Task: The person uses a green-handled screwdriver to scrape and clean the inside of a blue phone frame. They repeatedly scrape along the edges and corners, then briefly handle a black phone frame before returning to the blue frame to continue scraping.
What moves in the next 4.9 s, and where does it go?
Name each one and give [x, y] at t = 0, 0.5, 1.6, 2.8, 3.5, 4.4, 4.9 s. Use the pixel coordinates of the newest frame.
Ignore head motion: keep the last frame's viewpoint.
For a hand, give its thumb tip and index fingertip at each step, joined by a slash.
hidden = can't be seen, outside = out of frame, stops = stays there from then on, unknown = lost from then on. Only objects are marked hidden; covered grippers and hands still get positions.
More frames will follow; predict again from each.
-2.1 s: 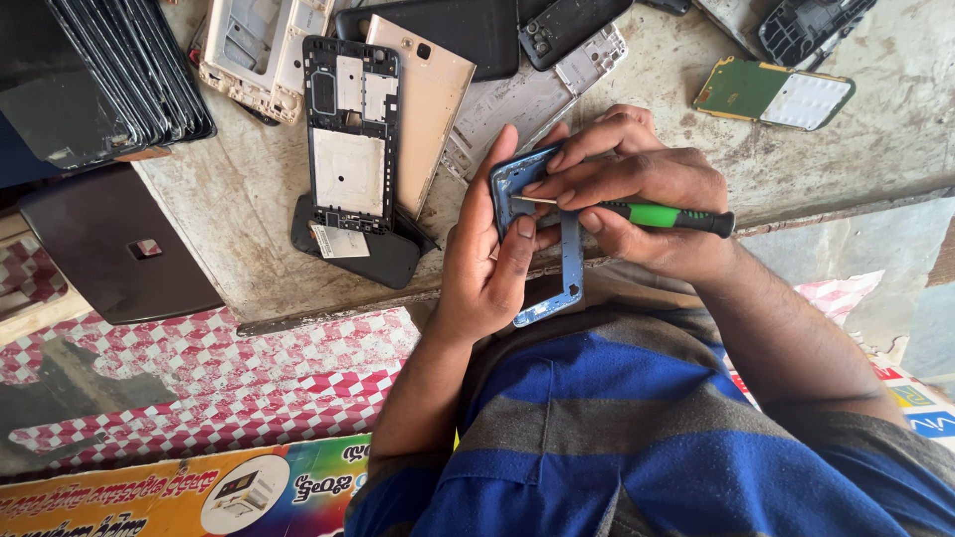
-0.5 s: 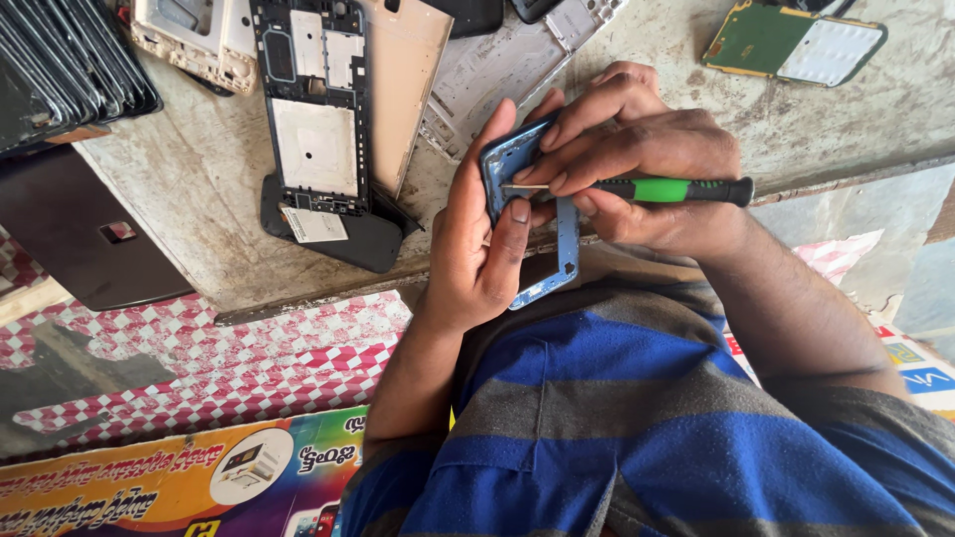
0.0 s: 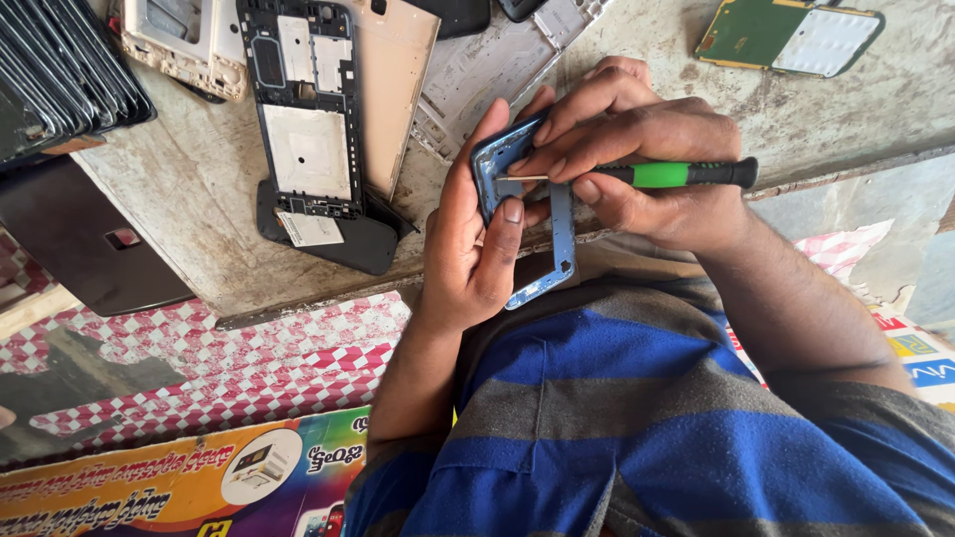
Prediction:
green-handled screwdriver: [639, 176] [646, 180] [652, 182] [766, 193] [762, 189] [769, 206] [793, 198]
blue phone frame: [527, 209] [531, 213] [529, 214] [542, 182] stops
left hand: [513, 197]/[495, 115] [518, 197]/[493, 113] [520, 199]/[490, 110] [610, 186]/[592, 136] [582, 169]/[573, 162] [479, 236]/[449, 217] [590, 165]/[591, 163]
right hand: [572, 183]/[565, 167] [577, 185]/[570, 181] [584, 192]/[577, 183] [718, 252]/[683, 172] [735, 257]/[677, 183] [766, 279]/[675, 207] [762, 292]/[693, 209]

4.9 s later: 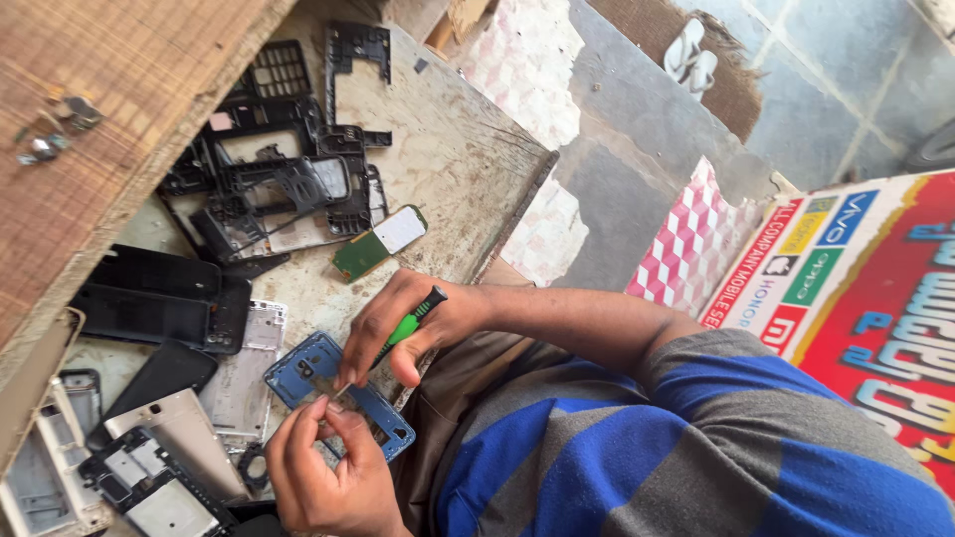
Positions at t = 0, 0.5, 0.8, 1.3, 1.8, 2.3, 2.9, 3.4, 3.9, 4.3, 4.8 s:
green-handled screwdriver: [397, 334] [391, 344] [392, 351] [395, 344] [400, 342] [380, 339] [355, 389] [367, 380] stops
blue phone frame: [340, 397] [340, 397] [340, 397] [340, 397] [340, 397] [340, 397] [344, 417] [360, 413] stops
left hand: [322, 399]/[319, 400] [318, 405]/[312, 407] [320, 404]/[312, 405] [317, 416]/[315, 418] outside outside [329, 425]/[275, 430] [346, 421]/[307, 402] [337, 421]/[316, 383] stops
right hand: [419, 389]/[368, 379] [403, 396]/[352, 386] [401, 404]/[353, 395] [383, 397]/[355, 389] [386, 389]/[367, 372] [356, 368]/[351, 336] [337, 412]/[317, 410] [347, 403]/[333, 398] [354, 408]/[341, 399] [345, 397]/[333, 393] [348, 401]/[330, 397]

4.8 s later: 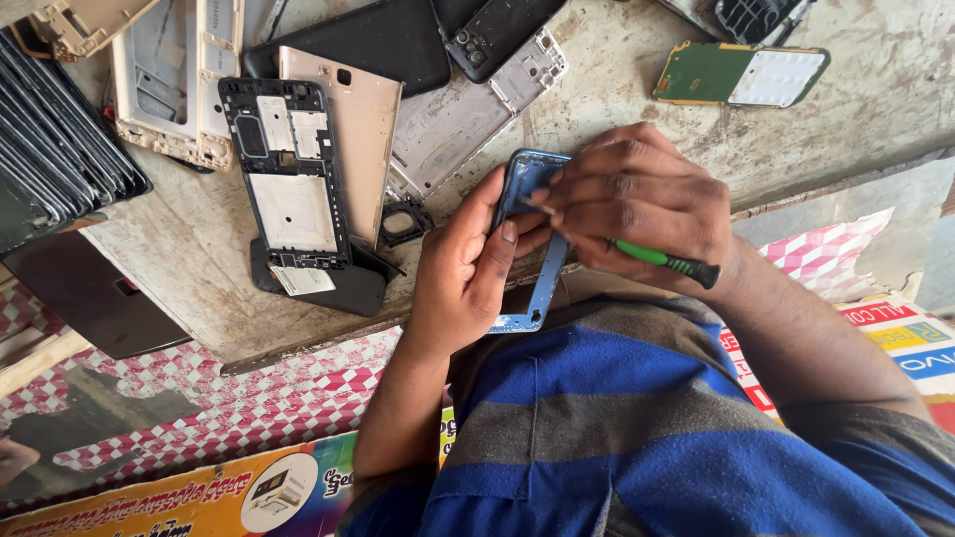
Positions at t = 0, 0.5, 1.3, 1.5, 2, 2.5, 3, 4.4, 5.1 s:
right hand: [560, 233]/[563, 219] [556, 229]/[566, 218] [567, 234]/[570, 218] [567, 211]/[572, 200] [568, 222]/[572, 212] [564, 235]/[567, 224] [556, 224]/[564, 219] [557, 226]/[561, 216] [562, 221]/[559, 211]

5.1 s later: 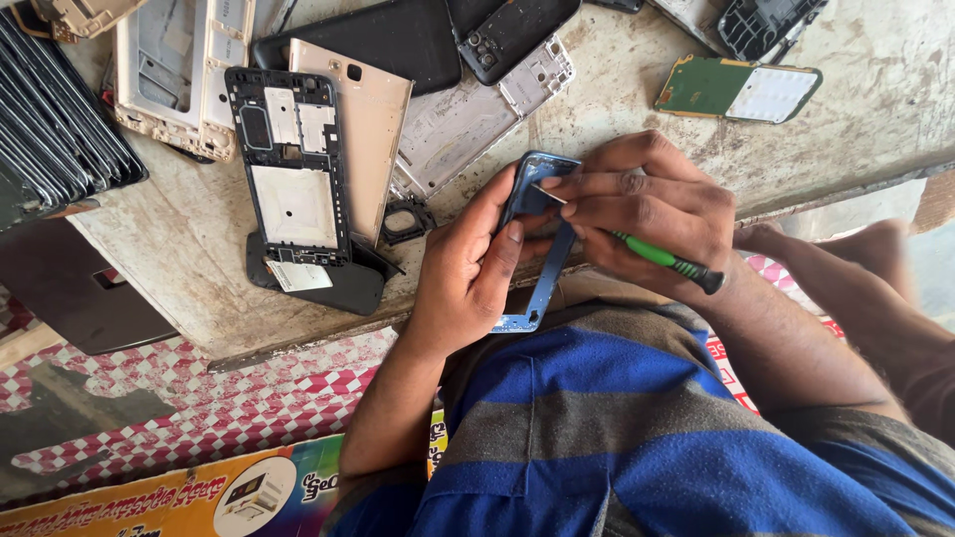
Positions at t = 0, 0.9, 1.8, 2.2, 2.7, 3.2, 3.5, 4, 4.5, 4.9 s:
green-handled screwdriver: [631, 242] [628, 253] [622, 261] [624, 258] [624, 256] [639, 230] [634, 237] [647, 221] stops
right hand: [568, 224]/[567, 213] [569, 236]/[571, 224] [558, 236]/[568, 227] [561, 236]/[568, 227] [566, 232]/[565, 231] [575, 215]/[580, 203] [575, 229]/[575, 210] [582, 202]/[589, 192] stops

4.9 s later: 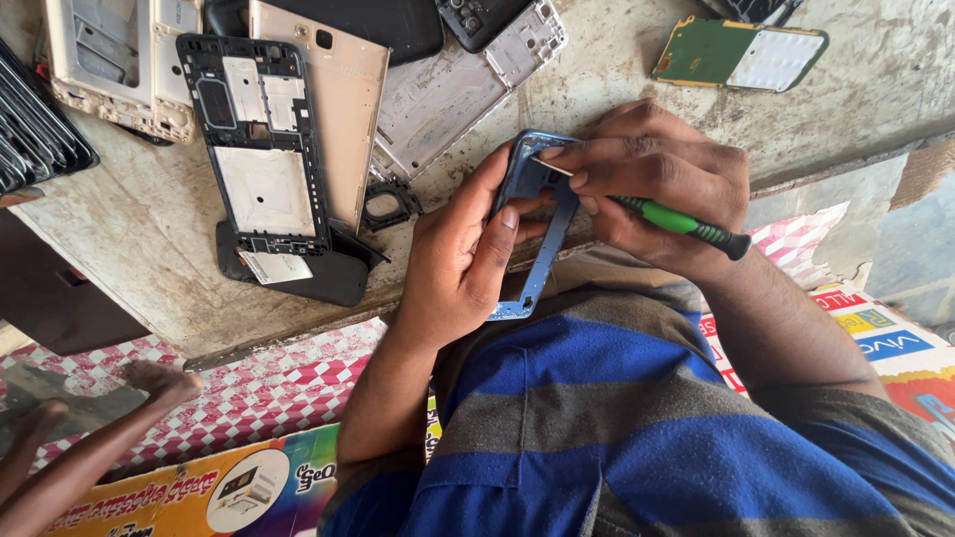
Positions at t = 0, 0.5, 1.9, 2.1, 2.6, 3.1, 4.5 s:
green-handled screwdriver: [646, 209] [639, 221] [640, 218] [641, 222] [668, 218] [661, 234] [692, 205]
blue phone frame: [525, 225] [528, 225] [531, 221] [531, 223] [533, 223] [529, 205] [533, 203]
left hand: [510, 212]/[514, 145] [511, 213]/[513, 146] [516, 210]/[509, 150] [514, 211]/[508, 152] [528, 215]/[508, 144] [539, 212]/[519, 177] [522, 210]/[521, 203]
right hand: [573, 185]/[581, 172] [571, 203]/[572, 191] [572, 200]/[575, 188] [571, 211]/[572, 196] [597, 213]/[607, 194] [592, 247]/[603, 215] [636, 216]/[634, 200]

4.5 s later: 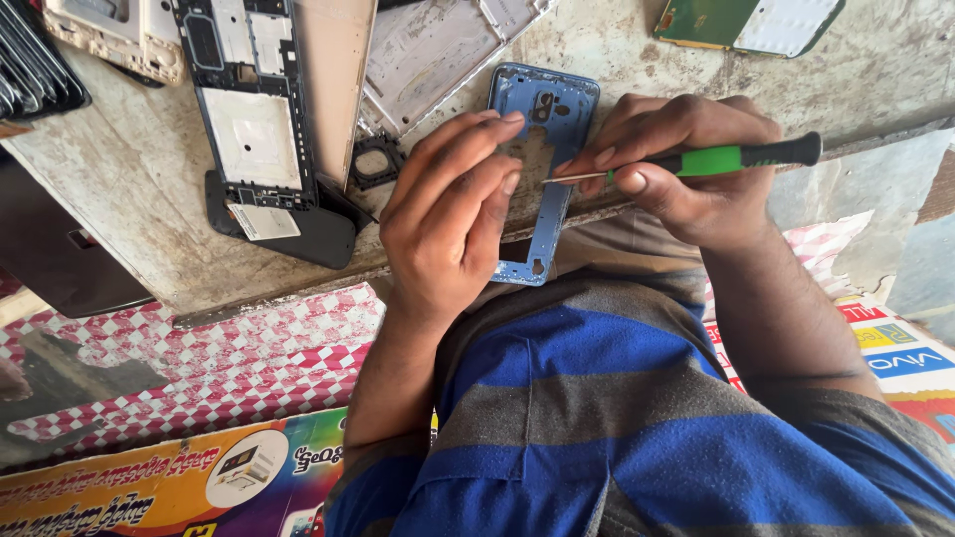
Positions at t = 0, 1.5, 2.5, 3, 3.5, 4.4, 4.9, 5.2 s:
green-handled screwdriver: [686, 163] [718, 107] hidden hidden hidden [697, 120] [684, 132] [685, 133]
blue phone frame: [530, 175] [530, 175] [530, 175] [531, 162] [568, 169] [576, 170] [555, 184] [556, 182]
black phone frame with silver plates: [246, 90] [246, 90] [246, 90] [246, 90] [246, 90] [235, 85] [231, 47] [231, 23]
gold phone back cover: [328, 67] [328, 67] [328, 67] [328, 67] [328, 67] [300, 44] [297, 18] outside
black phone back cover: [289, 227] [289, 227] [289, 227] [289, 227] [289, 227] [310, 220] [322, 197] [314, 170]
left hand: [511, 172]/[510, 164] [82, 251]/[65, 247] [98, 299]/[103, 296] [489, 196]/[463, 169] [521, 196]/[486, 144] [372, 217]/[180, 175] [404, 198]/[174, 136] [409, 202]/[168, 93]
right hand: [626, 172]/[627, 161] [695, 116]/[675, 98] unknown

